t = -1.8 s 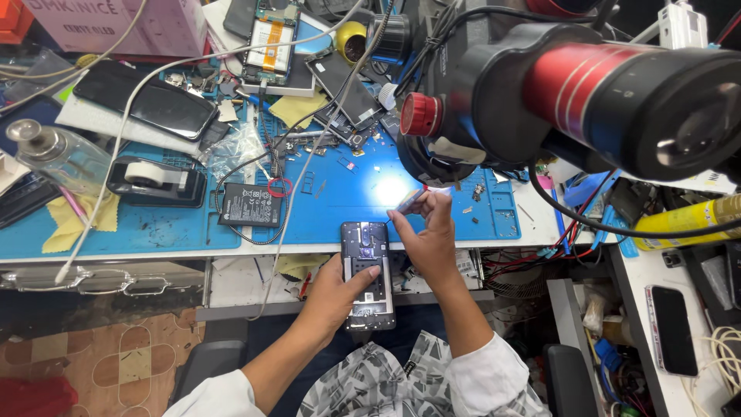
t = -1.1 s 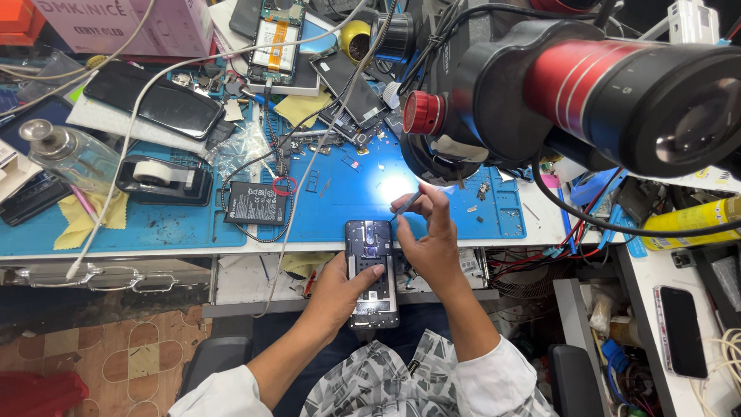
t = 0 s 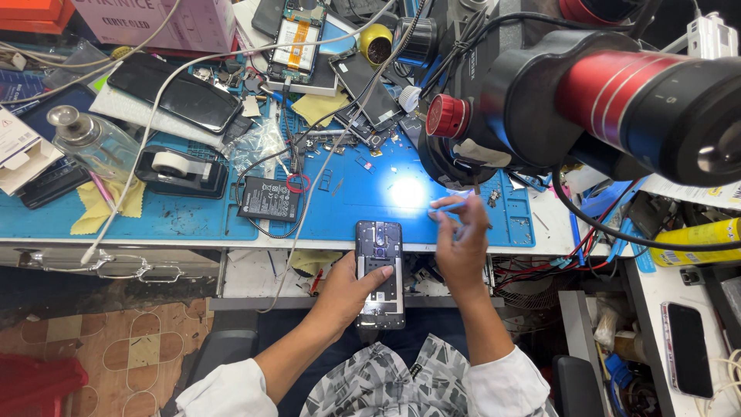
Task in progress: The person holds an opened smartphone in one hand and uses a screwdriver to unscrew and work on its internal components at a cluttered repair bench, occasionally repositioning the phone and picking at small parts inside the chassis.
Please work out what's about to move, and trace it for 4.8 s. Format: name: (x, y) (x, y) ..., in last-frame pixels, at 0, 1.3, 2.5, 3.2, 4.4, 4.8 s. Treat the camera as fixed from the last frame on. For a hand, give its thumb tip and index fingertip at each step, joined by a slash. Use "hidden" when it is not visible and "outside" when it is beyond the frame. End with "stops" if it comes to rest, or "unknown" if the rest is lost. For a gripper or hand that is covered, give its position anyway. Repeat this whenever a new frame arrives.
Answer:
red-capped precision screwdriver: (452, 206) (415, 233) (408, 216) (423, 227) (457, 210) (444, 213)
right hand: (437, 215)/(467, 190) (401, 236)/(426, 213) (396, 224)/(413, 196) (407, 239)/(445, 201) (442, 220)/(477, 191) (437, 219)/(454, 197)

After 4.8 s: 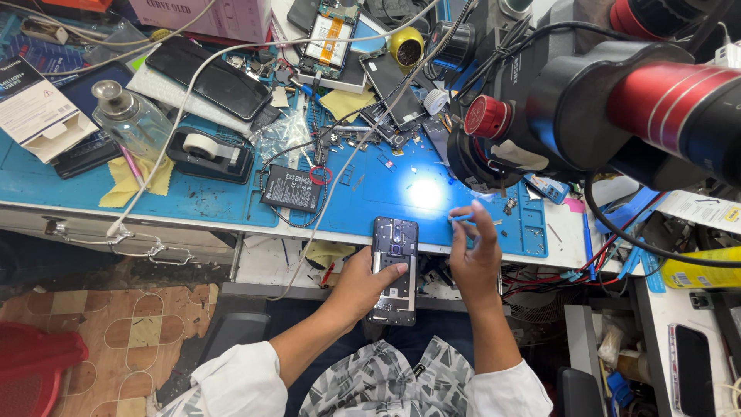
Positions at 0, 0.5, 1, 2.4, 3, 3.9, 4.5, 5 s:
red-capped precision screwdriver: (463, 218) (479, 242) (437, 249) (427, 230) (442, 240) (450, 241) (492, 221) (486, 218)
right hand: (455, 224)/(477, 202) (456, 247)/(515, 225) (423, 255)/(456, 232) (434, 237)/(437, 211) (424, 257)/(469, 218) (428, 250)/(474, 217) (478, 227)/(522, 206) (469, 224)/(514, 201)

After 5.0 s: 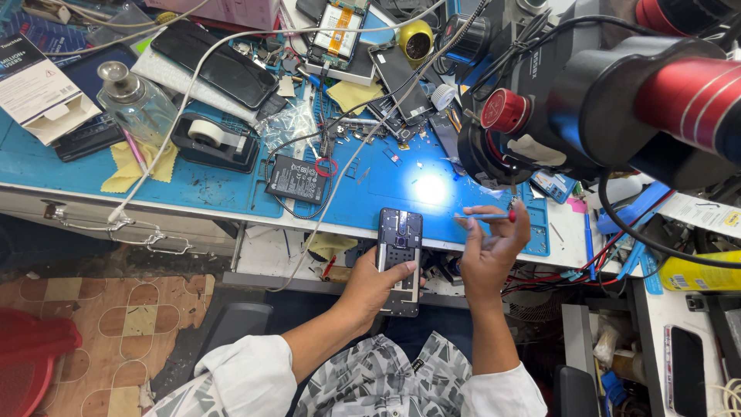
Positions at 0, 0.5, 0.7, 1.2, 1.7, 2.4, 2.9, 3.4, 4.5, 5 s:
opened black smartphone: (399, 263) (398, 260) (398, 260) (392, 259) (380, 254) (380, 250) (387, 253) (389, 251) stops
red-capped precision screwdriver: (487, 217) (482, 213) (481, 207) (446, 198) (376, 193) (408, 169) (393, 179) (400, 158) (405, 140) (403, 143)
left hand: (413, 264)/(413, 258) (412, 261)/(411, 256) (412, 261)/(411, 256) (406, 258)/(406, 253) (396, 252)/(394, 246) (393, 248)/(392, 244) (402, 251)/(401, 246) (402, 249)/(403, 244) stops
right hand: (470, 222)/(517, 201) (464, 218)/(506, 195) (466, 214)/(507, 191) (431, 207)/(472, 182) (368, 181)/(360, 167) (393, 174)/(396, 163) (389, 179)/(387, 169) (387, 162)/(394, 151) (393, 147)/(404, 130) (388, 150)/(402, 136)

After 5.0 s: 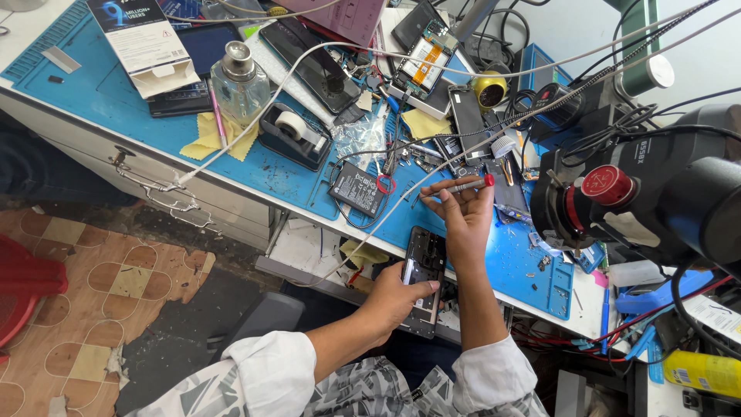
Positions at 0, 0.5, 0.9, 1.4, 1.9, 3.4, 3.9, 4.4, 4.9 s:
red-capped precision screwdriver: (459, 188) (463, 191) (452, 188) (465, 188) (487, 208) (457, 221) (462, 214) stops
right hand: (443, 191)/(459, 181) (447, 193)/(461, 184) (439, 192)/(451, 182) (450, 191)/(463, 181) (467, 210)/(481, 200) (435, 222)/(477, 200) (446, 229)/(474, 198) (462, 226)/(478, 203) (470, 210)/(473, 193)

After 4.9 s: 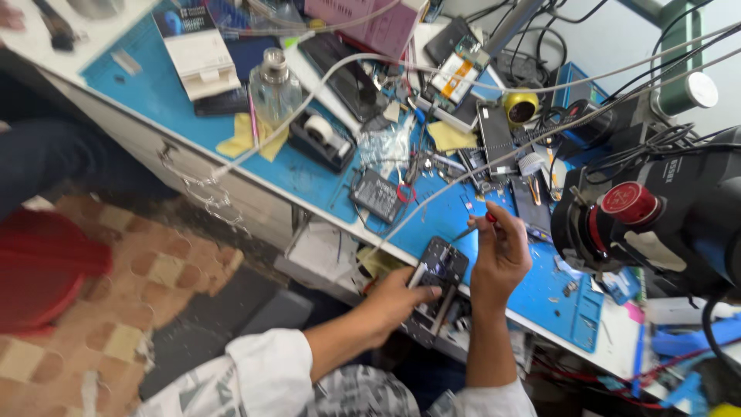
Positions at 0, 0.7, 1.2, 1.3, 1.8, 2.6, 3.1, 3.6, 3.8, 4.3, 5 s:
red-capped precision screwdriver: (475, 227) (472, 226) (472, 231) (469, 233) (477, 234) (479, 212) (497, 255) (485, 247) (486, 246) (485, 237) (483, 237)
right hand: (485, 222)/(489, 205) (467, 227)/(497, 200) (451, 237)/(495, 206) (449, 243)/(495, 212) (456, 245)/(502, 214) (466, 221)/(505, 198) (478, 258)/(532, 246) (468, 250)/(510, 234) (467, 248)/(508, 232) (487, 240)/(502, 219) (497, 231)/(502, 214)

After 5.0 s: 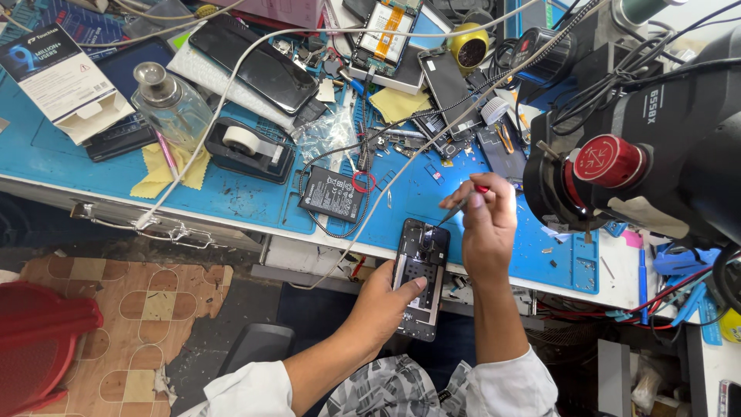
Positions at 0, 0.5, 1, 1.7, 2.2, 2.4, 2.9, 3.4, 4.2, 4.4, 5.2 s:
red-capped precision screwdriver: (459, 206) (460, 206) (467, 206) (467, 205) (452, 185) (431, 187) (487, 206) (469, 219) (465, 217) (466, 218) (446, 188)
right hand: (472, 196)/(474, 175) (461, 199)/(474, 172) (448, 218)/(488, 178) (450, 220)/(493, 172) (440, 194)/(470, 160) (428, 196)/(440, 169) (461, 211)/(484, 200) (446, 225)/(492, 200) (452, 227)/(489, 191) (452, 229)/(490, 193) (438, 194)/(458, 169)

